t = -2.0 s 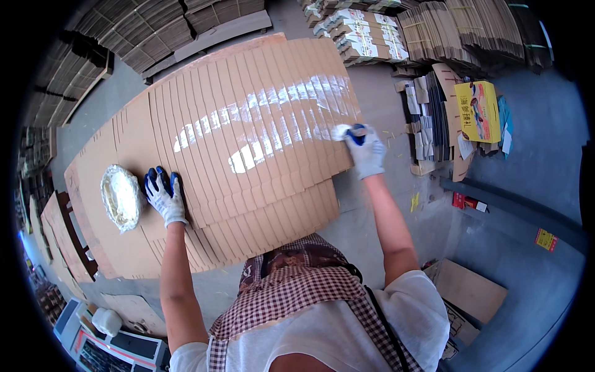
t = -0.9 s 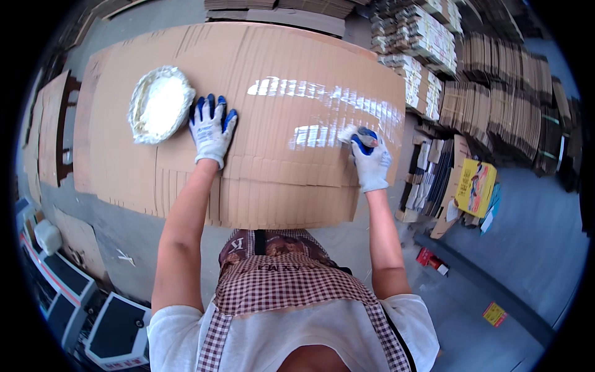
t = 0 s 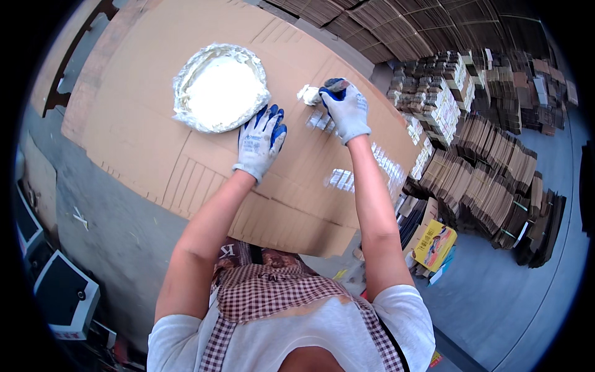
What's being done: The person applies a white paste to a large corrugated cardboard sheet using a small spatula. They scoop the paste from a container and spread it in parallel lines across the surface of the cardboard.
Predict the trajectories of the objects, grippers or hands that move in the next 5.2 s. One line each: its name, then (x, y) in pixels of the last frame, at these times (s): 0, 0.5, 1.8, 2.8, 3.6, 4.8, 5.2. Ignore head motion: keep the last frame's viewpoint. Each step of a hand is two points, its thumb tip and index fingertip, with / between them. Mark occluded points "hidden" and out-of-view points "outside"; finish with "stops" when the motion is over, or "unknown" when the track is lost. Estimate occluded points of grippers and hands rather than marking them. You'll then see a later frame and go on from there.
small paste brush with red-tipped handle: (322, 91) (308, 104) (278, 162) (357, 192) (369, 216) (322, 153) (321, 129)
left hand: (282, 132)/(279, 112) (272, 128)/(273, 111) (262, 122)/(271, 111) (260, 121)/(267, 111) (268, 125)/(273, 116) (270, 126)/(274, 116) (274, 130)/(279, 116)
right hand: (322, 92)/(330, 86) (305, 109)/(316, 100) (270, 169)/(280, 155) (351, 194)/(357, 183) (369, 216)/(374, 218) (318, 158)/(331, 152) (312, 136)/(325, 124)

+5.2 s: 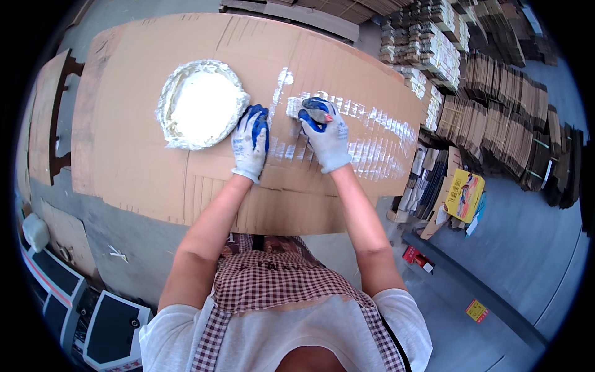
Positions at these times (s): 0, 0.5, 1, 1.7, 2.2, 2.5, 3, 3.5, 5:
small paste brush with red-tipped handle: (309, 112) (306, 83) (293, 81) (282, 124) (279, 147) (278, 156) (275, 162) (288, 123) (303, 77)
left hand: (264, 126)/(265, 111) (268, 129)/(265, 112) (262, 129)/(261, 113) (256, 126)/(258, 111) (250, 126)/(258, 111) (250, 126)/(258, 112) (249, 125)/(259, 112) (253, 130)/(260, 113) (258, 130)/(264, 114)
right hand: (301, 121)/(311, 105) (303, 88)/(312, 77) (284, 89)/(296, 78) (274, 132)/(283, 117) (272, 155)/(279, 139) (273, 166)/(278, 149) (270, 170)/(275, 152) (283, 129)/(292, 112) (301, 78)/(311, 74)

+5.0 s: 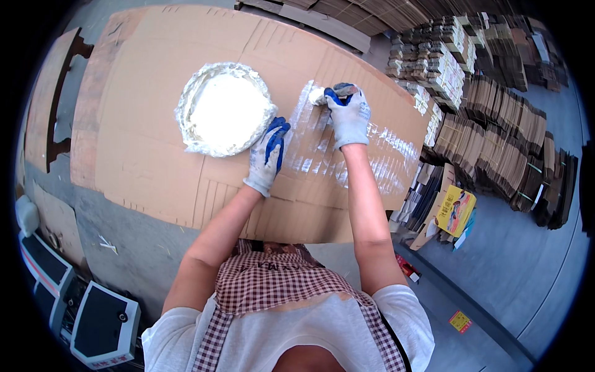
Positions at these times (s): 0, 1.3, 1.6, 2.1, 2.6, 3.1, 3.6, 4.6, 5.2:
small paste brush with red-tipped handle: (329, 94) (356, 112) (354, 106) (350, 121) (383, 135) (360, 116) (371, 111) (341, 123) (321, 136)
right hand: (327, 95)/(336, 92) (358, 109)/(363, 109) (354, 105)/(364, 106) (341, 123)/(354, 119) (383, 135)/(387, 132) (361, 119)/(373, 120) (363, 106)/(375, 111) (337, 125)/(353, 117) (317, 139)/(330, 131)

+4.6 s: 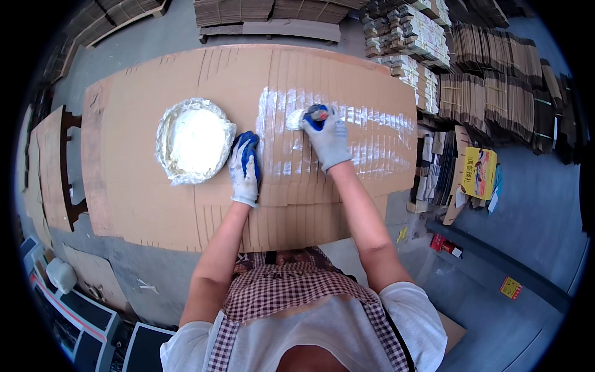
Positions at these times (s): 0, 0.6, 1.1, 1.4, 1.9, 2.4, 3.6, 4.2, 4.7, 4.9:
small paste brush with red-tipped handle: (308, 117) (289, 137) (288, 161) (293, 172) (297, 182) (310, 164) (322, 123) (316, 165) (335, 179) (321, 183)
right hand: (303, 120)/(319, 108) (285, 141)/(297, 128) (284, 166)/(291, 152) (289, 177)/(298, 163) (290, 188)/(299, 176) (303, 173)/(313, 156) (310, 128)/(323, 116) (314, 168)/(326, 157) (326, 179)/(340, 174) (321, 183)/(335, 179)

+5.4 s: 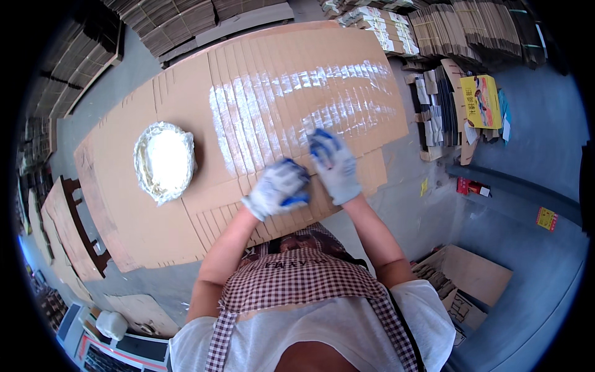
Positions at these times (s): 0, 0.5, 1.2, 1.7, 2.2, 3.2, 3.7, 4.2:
small paste brush with red-tipped handle: (316, 142) (283, 113) (338, 77) (288, 81) (298, 71) (365, 65) (358, 66) (374, 62)
left hand: (298, 198)/(299, 178) (317, 195)/(321, 177) (318, 196)/(322, 176) (319, 197)/(323, 177) (319, 197)/(322, 177) (317, 196)/(322, 176) stops
right hand: (315, 154)/(313, 137) (299, 135)/(288, 120) (330, 85)/(336, 73) (286, 88)/(297, 75) (300, 75)/(312, 66) (358, 66)/(371, 61) (356, 67)/(368, 63) (376, 61)/(388, 57)

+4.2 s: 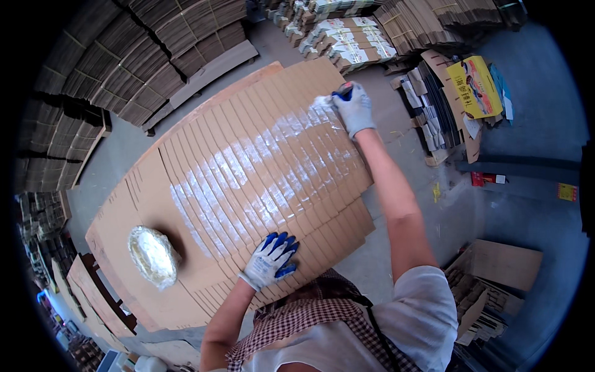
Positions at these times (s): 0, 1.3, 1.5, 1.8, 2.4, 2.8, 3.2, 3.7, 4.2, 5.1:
small paste brush with red-tipped handle: (334, 97) (349, 178) (341, 188) (301, 207) (152, 253) (157, 255) (300, 168) (301, 159) (322, 140) (382, 142)
left hand: (295, 268)/(297, 246) (296, 268)/(296, 243) (298, 268)/(297, 244) (298, 268)/(297, 246) (301, 265)/(302, 247) (300, 263)/(302, 244) (300, 267)/(298, 248) (300, 267)/(299, 248) (300, 267)/(300, 248) (374, 237)/(373, 213)
right hand: (335, 95)/(348, 83) (350, 184)/(360, 172) (334, 195)/(343, 181) (298, 211)/(301, 197) (158, 260)/(155, 248) (160, 255)/(157, 244) (293, 174)/(307, 164) (294, 171)/(299, 155) (313, 154)/(320, 139) (382, 145)/(385, 138)

